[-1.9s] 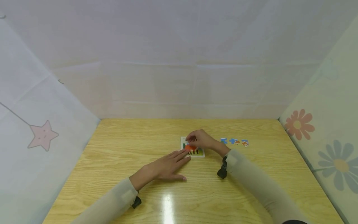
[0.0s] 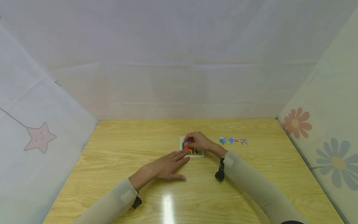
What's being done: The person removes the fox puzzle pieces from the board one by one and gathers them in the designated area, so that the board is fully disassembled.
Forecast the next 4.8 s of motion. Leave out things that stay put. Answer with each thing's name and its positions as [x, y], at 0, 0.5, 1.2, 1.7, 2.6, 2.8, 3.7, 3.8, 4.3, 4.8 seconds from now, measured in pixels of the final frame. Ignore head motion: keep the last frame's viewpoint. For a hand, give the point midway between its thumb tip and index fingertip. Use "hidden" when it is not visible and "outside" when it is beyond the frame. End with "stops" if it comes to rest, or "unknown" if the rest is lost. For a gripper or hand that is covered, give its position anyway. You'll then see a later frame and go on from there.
puzzle piece with green tree and orange tail: [186, 146] [187, 144] [196, 143] [205, 146] [220, 149] [222, 150] stops
right hand: [181, 144] [182, 142] [191, 142] [200, 144] [215, 148] [218, 148] [221, 147] [221, 147] [221, 146] [214, 143]

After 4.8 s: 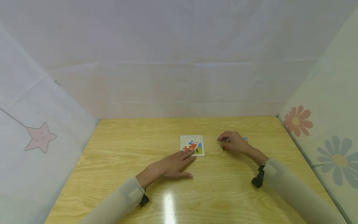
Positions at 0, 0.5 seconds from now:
right hand: [215, 142] [201, 141]

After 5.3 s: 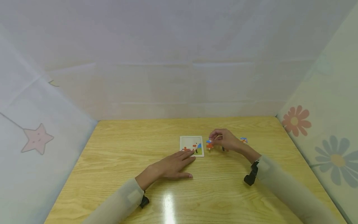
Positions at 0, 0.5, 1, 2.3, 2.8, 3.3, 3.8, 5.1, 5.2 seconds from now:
puzzle piece with orange fox body: [210, 145] [220, 146] [228, 147] [235, 149] [235, 150] [235, 150] [235, 150] hidden hidden
right hand: [205, 141] [216, 142] [225, 143] [232, 146] [227, 143] [214, 141] [204, 141] [192, 144] [192, 144]

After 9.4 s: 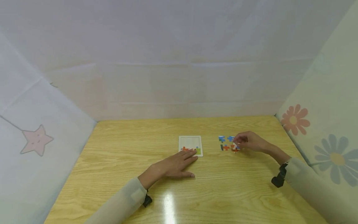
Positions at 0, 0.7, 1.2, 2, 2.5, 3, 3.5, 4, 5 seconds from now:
puzzle piece with white fox chest and blue sky: [236, 147] [245, 148] stops
right hand: [231, 144] [239, 146] [240, 147] [239, 145] [226, 142] [208, 141] [194, 142] [185, 144] [181, 146]

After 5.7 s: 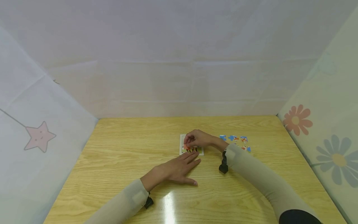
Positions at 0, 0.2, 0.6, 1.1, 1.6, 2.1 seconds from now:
corner puzzle piece with grass and orange tab: [185, 149] [185, 149] [186, 148] [190, 146] [196, 147] [205, 146]
right hand: [181, 146] [181, 146] [182, 144] [185, 142] [192, 141] [201, 142]

